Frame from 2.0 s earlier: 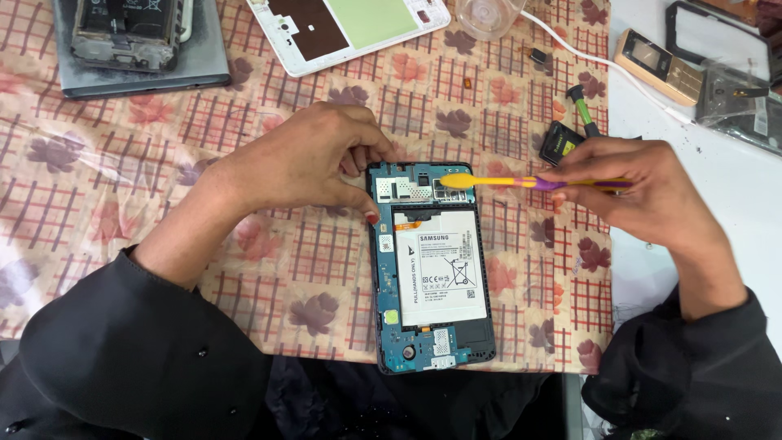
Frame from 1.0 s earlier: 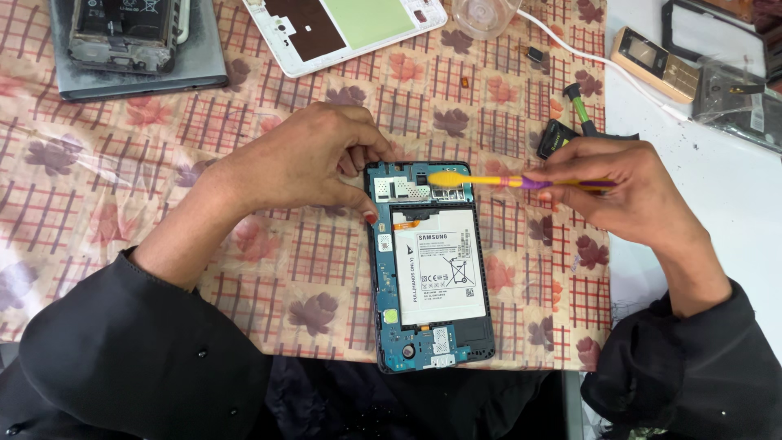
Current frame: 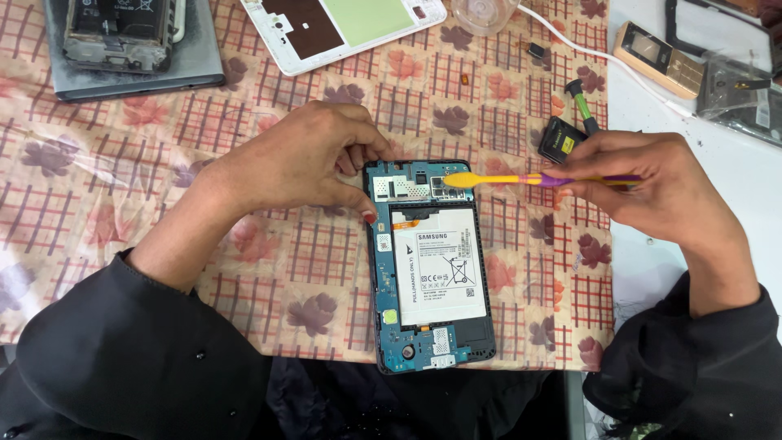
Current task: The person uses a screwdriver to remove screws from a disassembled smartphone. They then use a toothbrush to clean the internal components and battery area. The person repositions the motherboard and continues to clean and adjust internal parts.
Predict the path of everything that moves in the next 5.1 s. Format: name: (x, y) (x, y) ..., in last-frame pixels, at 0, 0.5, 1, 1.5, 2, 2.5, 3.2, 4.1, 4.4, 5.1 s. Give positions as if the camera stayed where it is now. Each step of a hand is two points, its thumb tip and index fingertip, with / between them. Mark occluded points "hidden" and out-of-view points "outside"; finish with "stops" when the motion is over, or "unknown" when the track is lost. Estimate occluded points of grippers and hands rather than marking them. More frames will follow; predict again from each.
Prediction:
yellow and purple toothbrush: (541, 180) (532, 176) (533, 185) (524, 185) (527, 182) (530, 184) (531, 191) (524, 177) (516, 146) (485, 154)
left hand: (369, 213)/(391, 154) (373, 215)/(392, 154) (370, 215)/(390, 155) (368, 218)/(388, 158) (368, 218)/(390, 156) (370, 218)/(393, 157) (369, 217)/(391, 156) (392, 195)/(406, 179) (406, 205)/(409, 178) (404, 198)/(392, 193)
right hand: (573, 186)/(556, 171) (574, 187)/(555, 170) (574, 196)/(552, 180) (566, 197)/(548, 181) (564, 195)/(545, 180) (572, 196)/(554, 177) (567, 200)/(546, 183) (562, 186)/(543, 171) (541, 164)/(530, 141) (514, 176)/(500, 148)

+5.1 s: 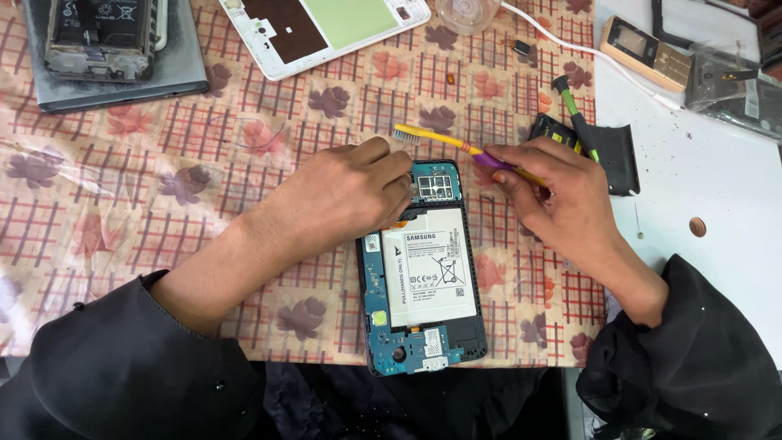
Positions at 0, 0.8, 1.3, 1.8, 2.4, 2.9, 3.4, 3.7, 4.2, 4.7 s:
yellow and purple toothbrush: (477, 153) (480, 151) (477, 153) (476, 153) (478, 153) (478, 153) (478, 152) (476, 152) (440, 179) (419, 171)
left hand: (397, 199)/(385, 194) (404, 199)/(396, 173) (374, 212)/(381, 175) (374, 205)/(384, 169) (364, 208)/(377, 179) (332, 185)/(370, 178) (332, 188)/(368, 178) (327, 186)/(364, 182) (351, 198)/(362, 194) (381, 201)/(389, 170)
right hand: (506, 173)/(491, 146) (508, 174)/(497, 145) (506, 175)/(492, 149) (506, 176)/(492, 151) (503, 177)/(492, 150) (506, 176)/(492, 148) (506, 175)/(492, 149) (505, 174)/(492, 149) (445, 209)/(441, 171) (432, 200)/(428, 182)

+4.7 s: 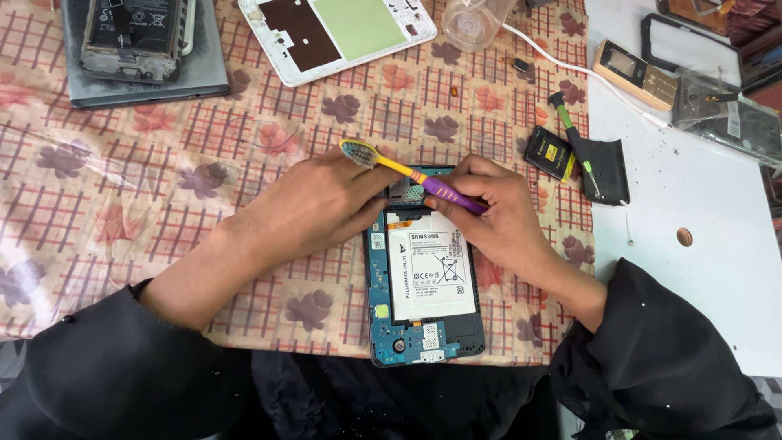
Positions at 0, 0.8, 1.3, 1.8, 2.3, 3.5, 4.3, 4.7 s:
yellow and purple toothbrush: (420, 178) (414, 205) (435, 194) (406, 215) (442, 185) (488, 190) (494, 184) (503, 180)
left hand: (383, 206)/(392, 177) (384, 215)/(403, 177) (391, 208)/(399, 185) (379, 221)/(398, 201) (377, 204)/(385, 183) (376, 216)/(400, 151) (380, 216)/(405, 202) (382, 218)/(407, 163)
right hand: (432, 207)/(429, 190) (443, 213)/(438, 205) (449, 200)/(433, 193) (449, 217)/(437, 204) (459, 197)/(430, 188) (520, 206)/(503, 191) (532, 189)/(514, 180) (534, 178)/(518, 164)

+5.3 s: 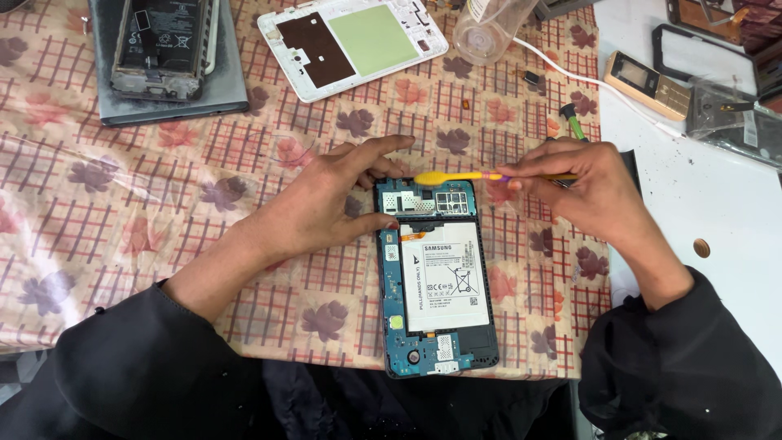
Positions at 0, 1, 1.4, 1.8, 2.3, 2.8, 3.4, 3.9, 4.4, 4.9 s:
yellow and purple toothbrush: (499, 176) (496, 181) (460, 176) (464, 179) (456, 185) (475, 198) (466, 205) (472, 218) (467, 240) (465, 245)
left hand: (392, 223)/(410, 138) (390, 226)/(409, 141) (388, 243)/(410, 135) (389, 247)/(411, 132) (385, 268)/(411, 137) (388, 274)/(419, 142) (387, 279)/(415, 149) (385, 280)/(415, 151) stops
right hand: (534, 186)/(510, 173) (525, 187)/(510, 172) (493, 192)/(474, 174) (492, 190)/(472, 175) (485, 196)/(467, 181) (497, 205)/(481, 190) (497, 216)/(479, 200) (501, 224)/(481, 210) (499, 238)/(474, 226) (496, 245)/(474, 233)

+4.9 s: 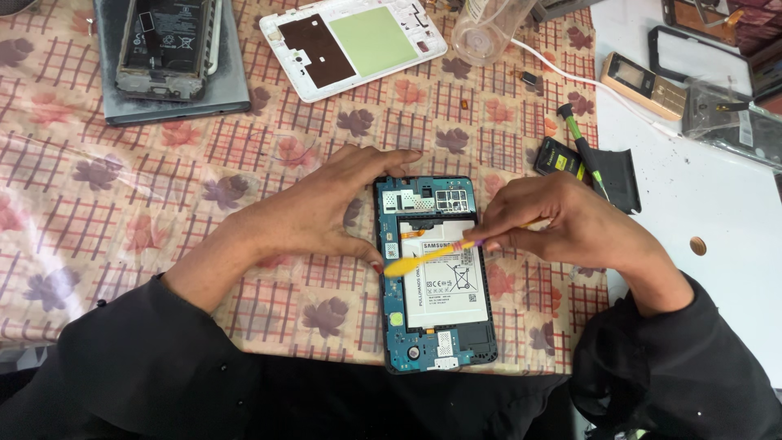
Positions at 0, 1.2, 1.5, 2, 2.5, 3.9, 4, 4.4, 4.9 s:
yellow and purple toothbrush: (464, 244) (472, 276) (473, 276) (466, 279) (455, 277) (452, 282) (465, 284) (480, 270) (449, 290)
left hand: (380, 278)/(417, 155) (381, 266)/(414, 199) (380, 264)/(413, 202) (379, 262)/(411, 204) stops
right hand: (495, 245)/(474, 232) (509, 277)/(482, 267) (509, 276)/(485, 270) (496, 278)/(473, 271) (490, 283)/(468, 273) (485, 286)/(467, 279) (492, 292)/(475, 284) (513, 271)/(487, 272) (486, 291)/(462, 288)

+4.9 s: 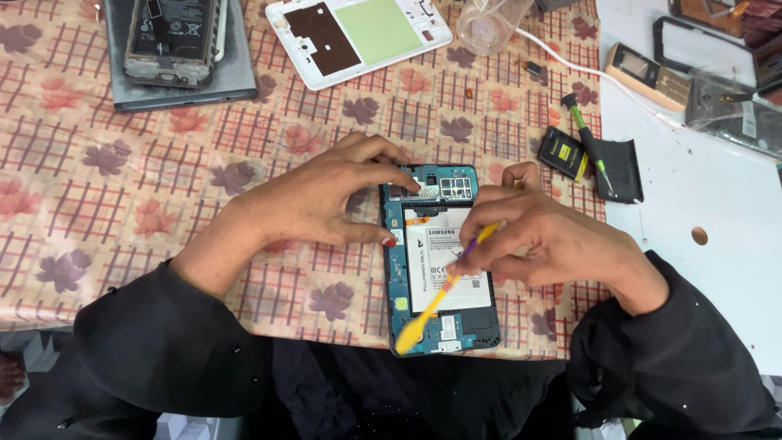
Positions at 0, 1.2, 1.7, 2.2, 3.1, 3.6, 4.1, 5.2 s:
yellow and purple toothbrush: (451, 280) (477, 258) (481, 282) (486, 279) (491, 262) (490, 273) (492, 257) (483, 262)
right hand: (487, 281)/(464, 278) (497, 269)/(481, 260) (502, 288)/(488, 278) (515, 272)/(488, 273) (518, 256)/(493, 254) (524, 258)/(497, 260) (517, 255)/(493, 252) (503, 260)/(479, 253)

